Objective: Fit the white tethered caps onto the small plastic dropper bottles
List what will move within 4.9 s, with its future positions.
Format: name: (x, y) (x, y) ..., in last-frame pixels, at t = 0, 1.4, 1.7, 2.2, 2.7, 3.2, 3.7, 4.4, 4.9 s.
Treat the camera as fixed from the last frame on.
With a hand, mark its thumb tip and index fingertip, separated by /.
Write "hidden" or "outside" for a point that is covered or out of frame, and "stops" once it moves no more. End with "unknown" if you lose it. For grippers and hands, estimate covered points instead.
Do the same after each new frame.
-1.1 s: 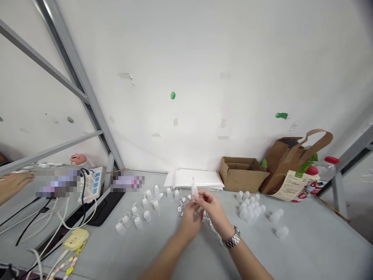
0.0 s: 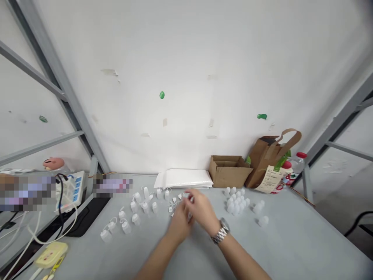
small translucent dropper bottle: hidden (224, 213) (205, 195) (206, 199) (203, 201) (197, 203) (191, 207) (194, 207) (194, 206)
thin white cap tether: hidden hidden hidden (187, 203) (187, 203) (185, 200) (186, 201) (189, 200) (187, 194)
left hand: (194, 210)/(195, 204) (195, 214)/(198, 214) (192, 211)/(195, 212) (189, 205)/(187, 203) (190, 205)/(190, 201) (187, 199)/(186, 198) (189, 201)/(188, 200) (192, 202)/(195, 198) (191, 201)/(193, 197)
right hand: (187, 197)/(186, 192) (219, 211)/(219, 209) (203, 195)/(204, 196) (205, 196)/(206, 198) (202, 199)/(202, 200) (196, 205)/(196, 202) (191, 213)/(189, 206) (193, 209)/(191, 206) (194, 210)/(193, 210)

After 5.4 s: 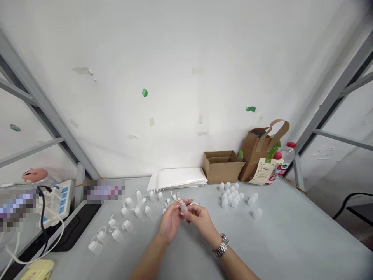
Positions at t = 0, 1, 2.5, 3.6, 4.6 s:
thin white cap tether: (175, 198) (178, 194) (183, 192) stops

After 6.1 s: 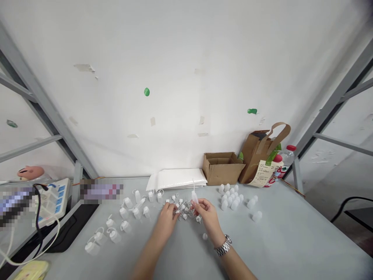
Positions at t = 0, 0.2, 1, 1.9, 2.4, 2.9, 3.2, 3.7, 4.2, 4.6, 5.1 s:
small translucent dropper bottle: (195, 199) (194, 199) (191, 201) (186, 210) (188, 207) (186, 206) (187, 206) (188, 206) (187, 208) (188, 210) (183, 214)
thin white cap tether: (194, 186) (193, 186) (190, 188) (186, 202) hidden hidden hidden (187, 201) (185, 201) (185, 194) hidden
white dropper cap: hidden (178, 211) (176, 202) (181, 205) (183, 204) (181, 202) (182, 205) (183, 204) (181, 205) (184, 206) (178, 213)
left hand: (177, 212)/(178, 211) (179, 214)/(181, 212) (178, 203)/(177, 198) (180, 203)/(181, 200) (181, 202)/(181, 200) (180, 201)/(181, 199) (182, 205)/(183, 208) (180, 201)/(182, 204) (180, 203)/(183, 201) (182, 204)/(186, 201) (181, 205)/(182, 208)
right hand: (193, 201)/(193, 205) (192, 201)/(193, 204) (189, 205)/(189, 206) (187, 214)/(185, 213) (192, 201)/(189, 215) (190, 203)/(189, 211) (192, 202)/(190, 206) (189, 207)/(189, 206) (185, 209)/(186, 210) (191, 201)/(188, 219) (186, 215)/(184, 217)

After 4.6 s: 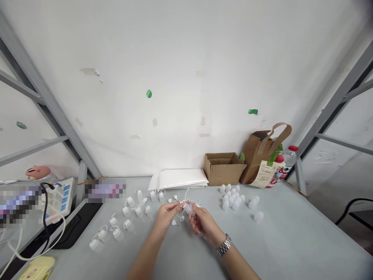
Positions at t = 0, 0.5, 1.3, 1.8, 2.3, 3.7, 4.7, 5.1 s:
small translucent dropper bottle: (189, 209) (184, 213) (186, 208) (186, 208) (184, 211) stops
thin white cap tether: (186, 194) hidden hidden hidden (175, 204) stops
white dropper cap: (185, 205) (179, 213) (182, 207) (182, 205) (179, 208) stops
left hand: (183, 204)/(187, 201) (182, 205)/(184, 207) (183, 203)/(183, 204) (173, 197)/(176, 193) (174, 199)/(177, 195) stops
right hand: (192, 200)/(189, 219) (187, 215)/(185, 217) (189, 207)/(189, 215) (191, 202)/(191, 217) (186, 207)/(191, 220) (185, 209)/(189, 221) stops

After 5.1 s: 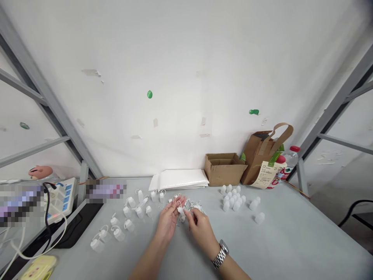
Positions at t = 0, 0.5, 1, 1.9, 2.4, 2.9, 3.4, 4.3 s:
small translucent dropper bottle: (182, 213) (184, 209) (188, 206) (157, 207) (156, 210) stops
thin white cap tether: (178, 203) (180, 201) (185, 197) (168, 203) (159, 206) stops
white dropper cap: (180, 209) (181, 206) (185, 202) (156, 204) (156, 207) stops
small translucent dropper bottle with white cap: (161, 197) (161, 197) (161, 197) hidden hidden hidden (181, 190) (162, 196)
left hand: (176, 200)/(180, 196) (179, 199)/(182, 200) (178, 199)/(181, 196) (198, 237)/(202, 240) (198, 238)/(198, 240) (196, 231)/(195, 235) (182, 212)/(181, 202) (184, 217)/(185, 203)
right hand: (186, 211)/(189, 222) (189, 207)/(190, 219) (189, 206)/(188, 207) (160, 209)/(161, 210) (164, 210)/(162, 202) (174, 198)/(173, 195) (182, 192)/(183, 191) (163, 198)/(161, 193)

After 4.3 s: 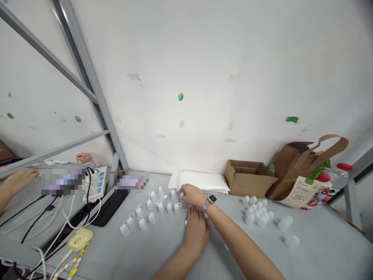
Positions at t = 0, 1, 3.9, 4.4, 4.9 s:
left hand: (201, 221)/(203, 207) (206, 219)/(210, 209) (213, 224)/(219, 218) (217, 222)/(224, 218) (206, 211)/(208, 205)

